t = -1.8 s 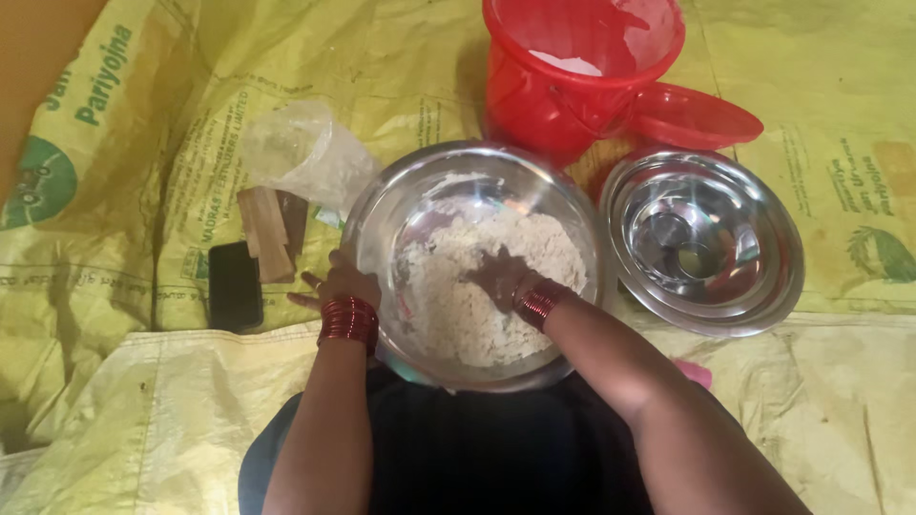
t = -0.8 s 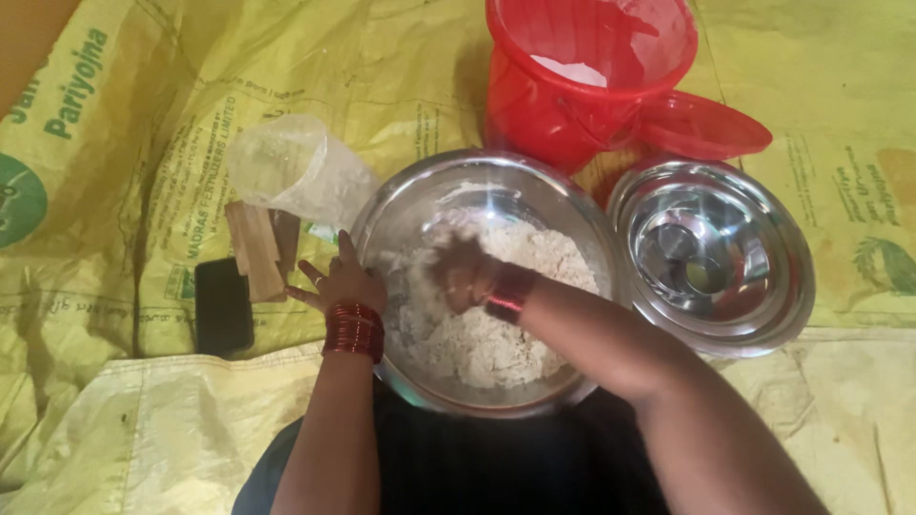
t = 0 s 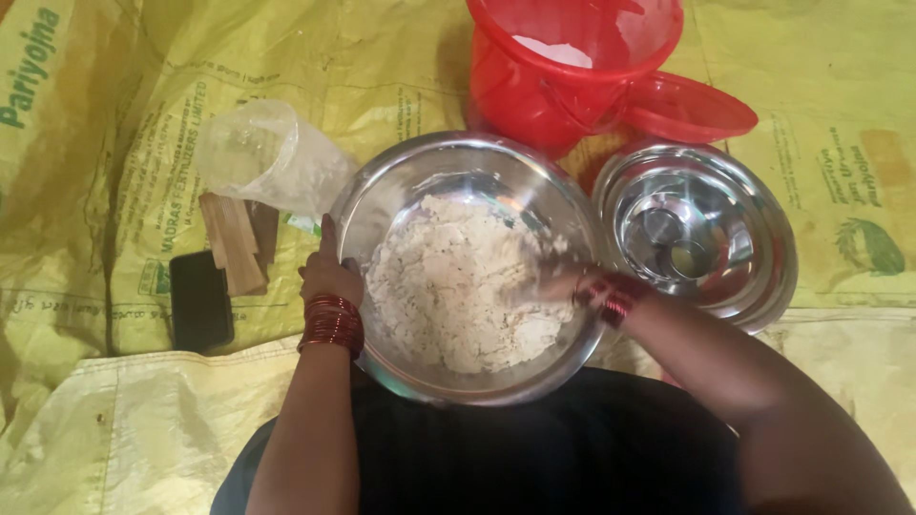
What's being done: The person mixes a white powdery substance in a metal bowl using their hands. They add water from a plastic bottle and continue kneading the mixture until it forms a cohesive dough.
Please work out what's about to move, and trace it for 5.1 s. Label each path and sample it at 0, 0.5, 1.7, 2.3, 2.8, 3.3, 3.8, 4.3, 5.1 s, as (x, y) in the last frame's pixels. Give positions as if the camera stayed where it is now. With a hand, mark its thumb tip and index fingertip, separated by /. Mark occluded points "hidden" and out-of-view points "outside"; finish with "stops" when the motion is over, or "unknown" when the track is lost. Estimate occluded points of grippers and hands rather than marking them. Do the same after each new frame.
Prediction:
large steel mixing bowl: (468, 269) (473, 268) (479, 271) (476, 271) (476, 274) (476, 273) (479, 271) (487, 278) (489, 279)
left hand: (350, 261)/(323, 213) (355, 260)/(319, 226) (365, 260)/(327, 226) (359, 263)/(326, 227) (361, 261)/(326, 225) (360, 260)/(326, 224) (358, 258)/(325, 222) (365, 260)/(336, 224) (369, 257)/(338, 221)
right hand: (529, 317)/(519, 286) (454, 306)/(458, 257) (419, 250)/(423, 240) (460, 271)/(452, 246) (487, 261)/(502, 240) (481, 256)/(497, 236) (398, 304)/(401, 244) (443, 244)/(436, 219) (407, 307)/(405, 246)

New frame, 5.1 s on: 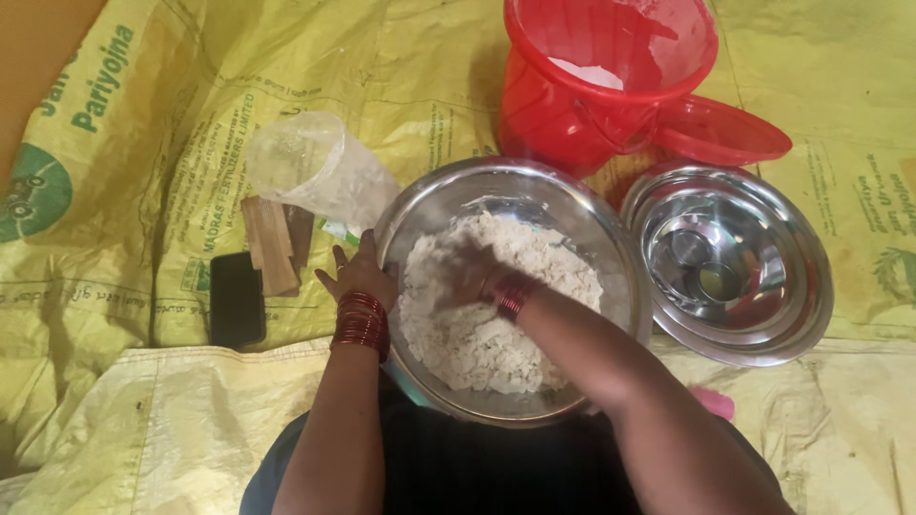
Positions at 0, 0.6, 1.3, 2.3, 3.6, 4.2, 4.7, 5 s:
large steel mixing bowl: (512, 290) (500, 287) stops
crumbly white flour dough: (495, 303) (491, 302) (488, 296) (489, 292) (470, 290) (477, 291) (482, 287) (486, 292)
right hand: (431, 315)/(429, 255) (479, 352)/(506, 277) (505, 272)/(502, 228) (522, 294)/(521, 243) (523, 279)/(531, 260) (500, 277)/(502, 269) (403, 331)/(409, 269) (472, 340)/(435, 303)

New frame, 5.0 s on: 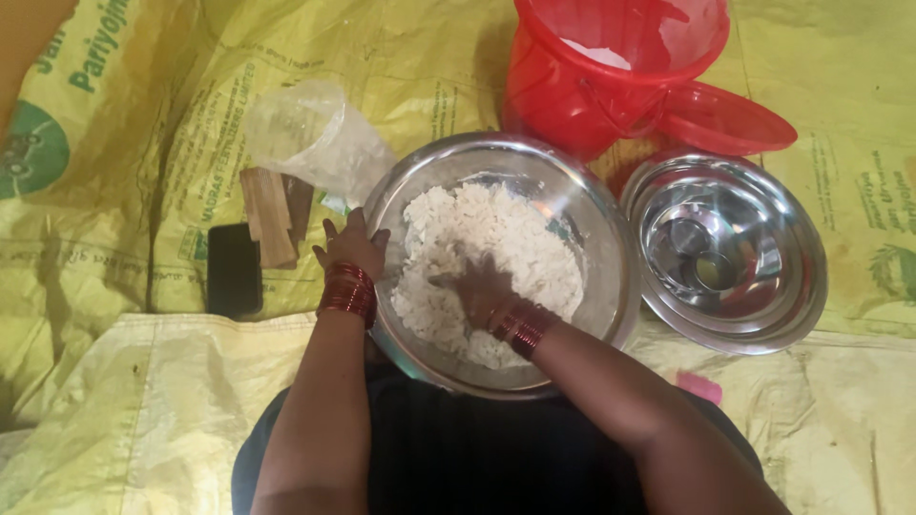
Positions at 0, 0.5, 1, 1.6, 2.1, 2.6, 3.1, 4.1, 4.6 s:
crumbly white flour dough: (488, 272) (492, 275) (491, 275) (492, 270) (490, 273) (486, 274) (509, 282) (502, 275) (499, 273)
right hand: (472, 319)/(436, 280) (524, 257)/(556, 218) (530, 239)/(524, 234) (515, 246)/(511, 247) (533, 225)/(541, 226) (528, 204)/(530, 200) (439, 299)/(411, 282) (503, 234)/(502, 224) (525, 273)/(539, 248)

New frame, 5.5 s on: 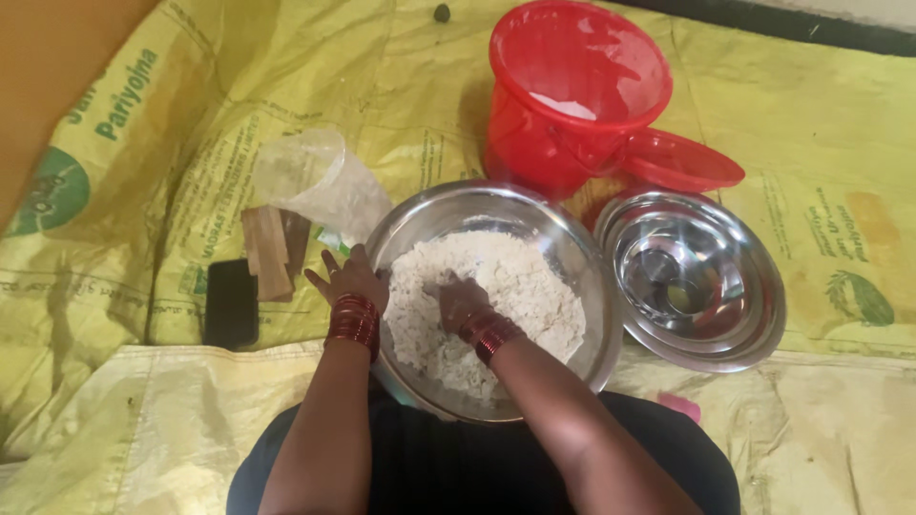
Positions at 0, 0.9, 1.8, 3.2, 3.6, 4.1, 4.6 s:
large steel mixing bowl: (494, 302) (496, 297) (483, 302) (477, 302) (489, 311) (489, 314) (492, 320)
crumbly white flour dough: (484, 306) (483, 307) (476, 311) (466, 315) (468, 318) (470, 322) (469, 328)
left hand: (385, 272)/(359, 254) (389, 272)/(386, 269) (437, 293)/(453, 271) (377, 289)/(350, 261) (385, 284)/(356, 258) (387, 279)/(359, 261) (390, 279)/(358, 260)
right hand: (441, 310)/(429, 292) (488, 286)/(487, 269) (505, 284)/(492, 281) (471, 323)/(517, 278) (472, 320)/(459, 277) (479, 318)/(496, 299) (410, 295)/(418, 249)

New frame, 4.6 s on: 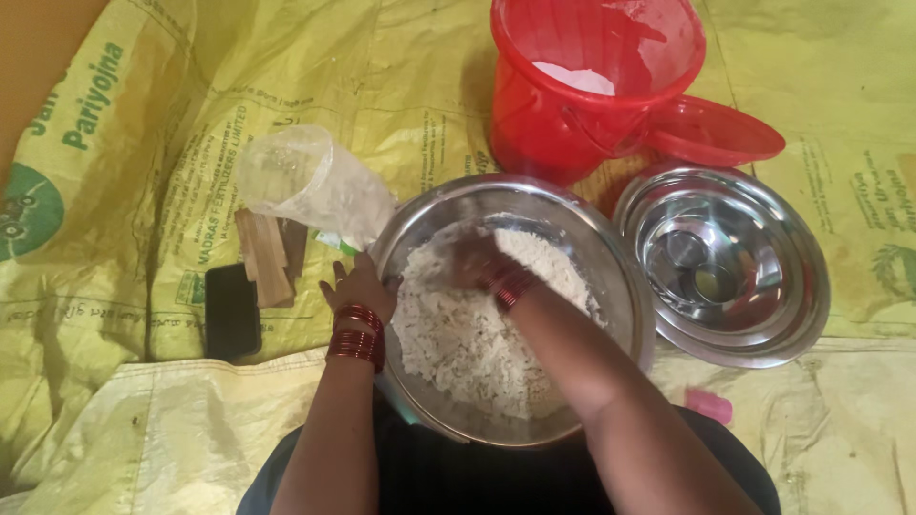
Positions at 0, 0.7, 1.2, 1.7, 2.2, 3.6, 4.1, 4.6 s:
large steel mixing bowl: (511, 310) (493, 272) (493, 276) (495, 280) (499, 283) (501, 293) stops
crumbly white flour dough: (487, 323) (476, 286) (477, 288) (477, 289) (480, 298) (503, 307) (497, 304) (491, 311)
left hand: (398, 272)/(362, 253) (386, 274)/(354, 271) (388, 281)/(353, 274) (386, 277)/(349, 270) (384, 266)/(353, 269) (390, 270)/(354, 262) stops
right hand: (421, 291)/(426, 238) (476, 372)/(482, 322) (512, 292)/(519, 263) (525, 274)/(513, 259) (476, 318)/(483, 269) (477, 303)/(502, 289) (522, 255)/(553, 244) (444, 349)/(412, 298)

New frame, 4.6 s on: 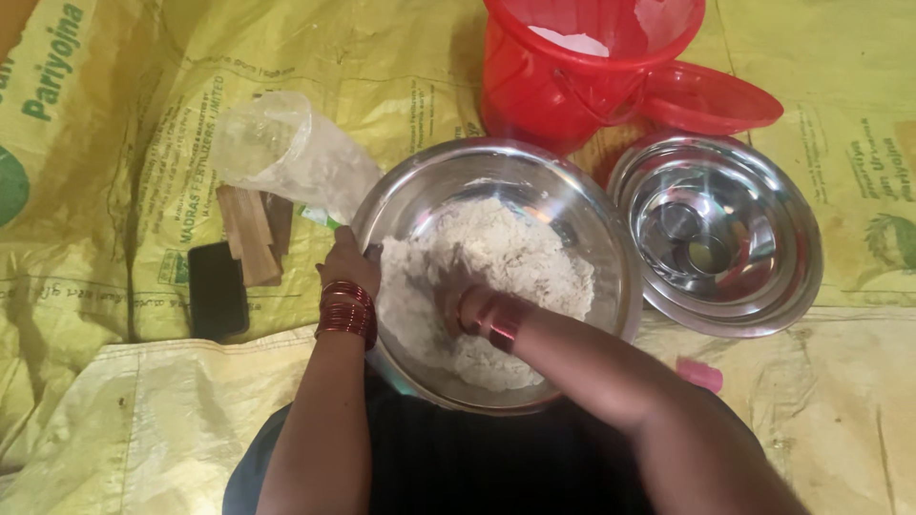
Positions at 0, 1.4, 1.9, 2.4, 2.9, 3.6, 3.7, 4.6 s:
large steel mixing bowl: (495, 276) (493, 276) (494, 275) (493, 262) (490, 261) (493, 267) (495, 267) (482, 246)
crumbly white flour dough: (487, 288) (487, 290) (486, 285) (481, 266) (480, 265) (480, 271) (475, 276) (470, 251)
left hand: (379, 245)/(352, 239) (377, 246)/(343, 234) (379, 247)/(350, 240) (378, 244)/(351, 236) (374, 247)/(345, 239) (378, 250)/(343, 232) (377, 250)/(346, 238) (382, 290)/(346, 294)
right hand: (439, 326)/(407, 274) (495, 271)/(507, 219) (459, 370)/(468, 292) (466, 293)/(455, 252) (474, 266)/(500, 260) (411, 248)/(410, 213) (419, 225)/(422, 198) (444, 307)/(451, 253)

